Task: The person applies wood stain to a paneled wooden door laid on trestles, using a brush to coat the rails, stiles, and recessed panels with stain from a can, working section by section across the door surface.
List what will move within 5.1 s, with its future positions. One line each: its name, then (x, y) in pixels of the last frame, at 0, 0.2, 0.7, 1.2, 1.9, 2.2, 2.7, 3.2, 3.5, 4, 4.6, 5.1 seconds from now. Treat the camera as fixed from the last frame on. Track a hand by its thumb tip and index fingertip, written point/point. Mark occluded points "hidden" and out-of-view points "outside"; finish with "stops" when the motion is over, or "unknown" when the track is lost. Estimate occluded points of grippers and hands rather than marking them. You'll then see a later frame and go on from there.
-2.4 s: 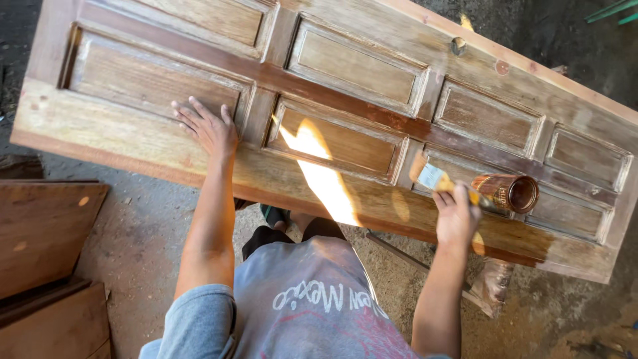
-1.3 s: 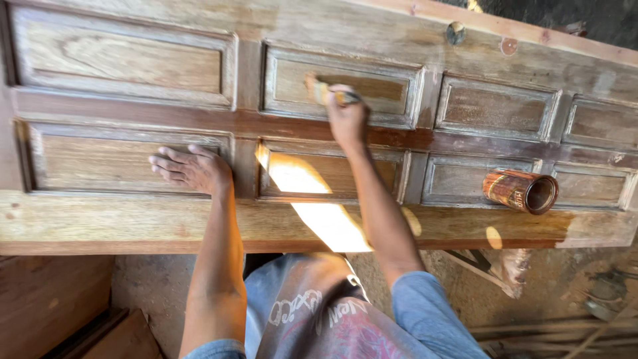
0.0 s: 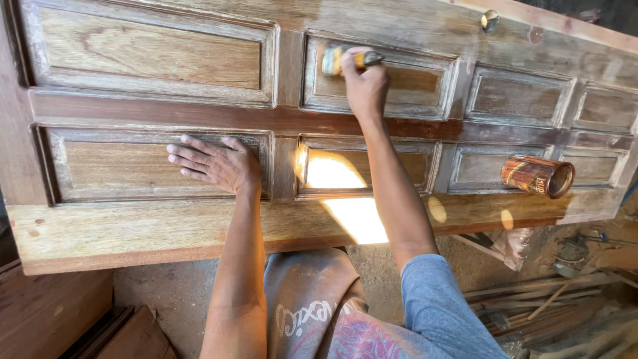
paintbrush with yellow handle: (348, 61) (416, 73) (384, 98) (409, 104) (449, 90) (460, 81) (341, 66) (329, 18) (313, 51) (338, 48) (326, 62) (327, 79)
right hand: (357, 56)/(356, 54) (416, 63)/(416, 64) (385, 91)/(386, 88) (411, 97)/(411, 101) (440, 89)/(440, 86) (449, 78)/(449, 76) (344, 68)/(347, 63) (311, 31)/(314, 50) (307, 50)/(314, 61) (334, 50)/(333, 48) (326, 59)/(327, 58) (324, 69)/(327, 68)

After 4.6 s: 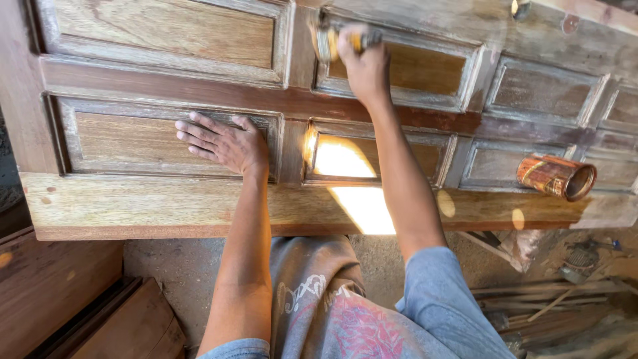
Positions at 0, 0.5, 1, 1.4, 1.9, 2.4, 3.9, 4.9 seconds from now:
paintbrush with yellow handle: (343, 42) (343, 61) (350, 65) (343, 68) (352, 72) (410, 77) (575, 243) (576, 165)
left hand: (233, 118)/(186, 114) (235, 118)/(188, 116) (236, 119)/(189, 115) (234, 119)/(188, 115) (234, 119)/(189, 116) (235, 118)/(191, 117) (197, 136)/(178, 129) (266, 244)/(253, 249)
right hand: (343, 40)/(344, 38) (340, 50)/(344, 49) (342, 66)/(344, 66) (344, 70)/(346, 63) (343, 68)/(346, 61) (401, 80)/(404, 73) (587, 248)/(583, 241) (573, 162)/(575, 166)

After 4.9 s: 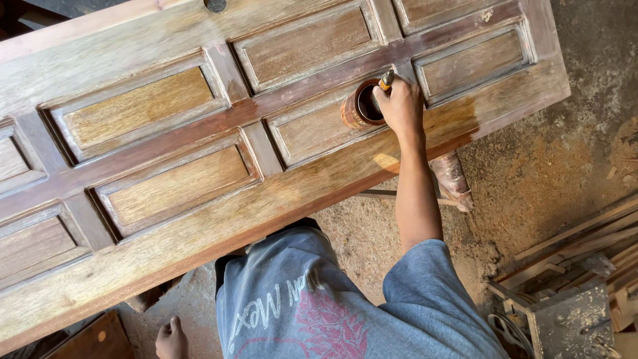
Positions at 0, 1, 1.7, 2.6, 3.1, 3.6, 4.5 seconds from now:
paintbrush with yellow handle: (383, 88) (423, 113) (376, 143) (240, 133) (205, 112) (104, 151) (113, 135)
left hand: (174, 308)/(172, 317) (125, 309)/(121, 307) (20, 291)/outside (42, 217)/(4, 242) (62, 237)/(23, 256) (65, 239)/(27, 256) (68, 235)/(17, 253)
right hand: (376, 87)/(385, 89) (427, 101)/(425, 111) (392, 146)/(387, 139) (244, 132)/(248, 125) (205, 115)/(205, 109) (115, 154)/(110, 148) (109, 139)/(105, 135)

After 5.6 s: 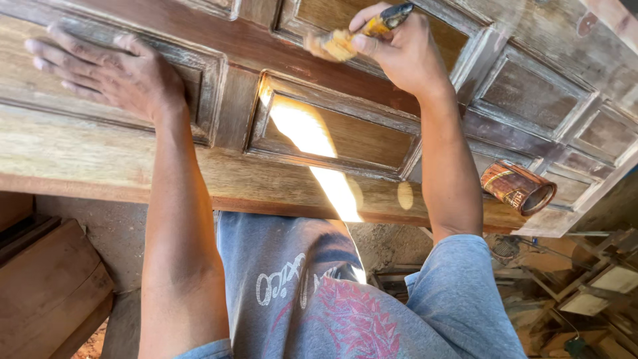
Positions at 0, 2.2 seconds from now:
paintbrush with yellow handle: (357, 34) (447, 78)
left hand: (116, 47)/(52, 33) (100, 35)/(89, 39)
right hand: (362, 43)/(363, 31) (443, 86)/(451, 81)

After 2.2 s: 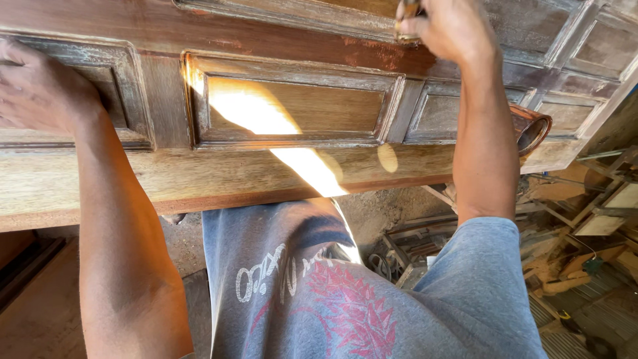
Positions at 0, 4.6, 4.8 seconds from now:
left hand: (4, 44)/outside (10, 56)/outside (4, 53)/outside

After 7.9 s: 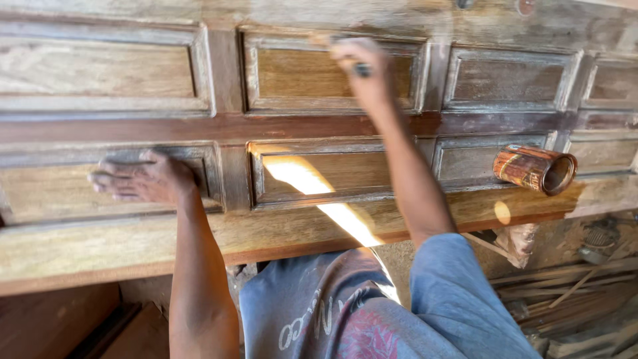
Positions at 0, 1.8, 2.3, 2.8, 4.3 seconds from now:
paintbrush with yellow handle: (345, 56) hidden hidden (416, 34) hidden

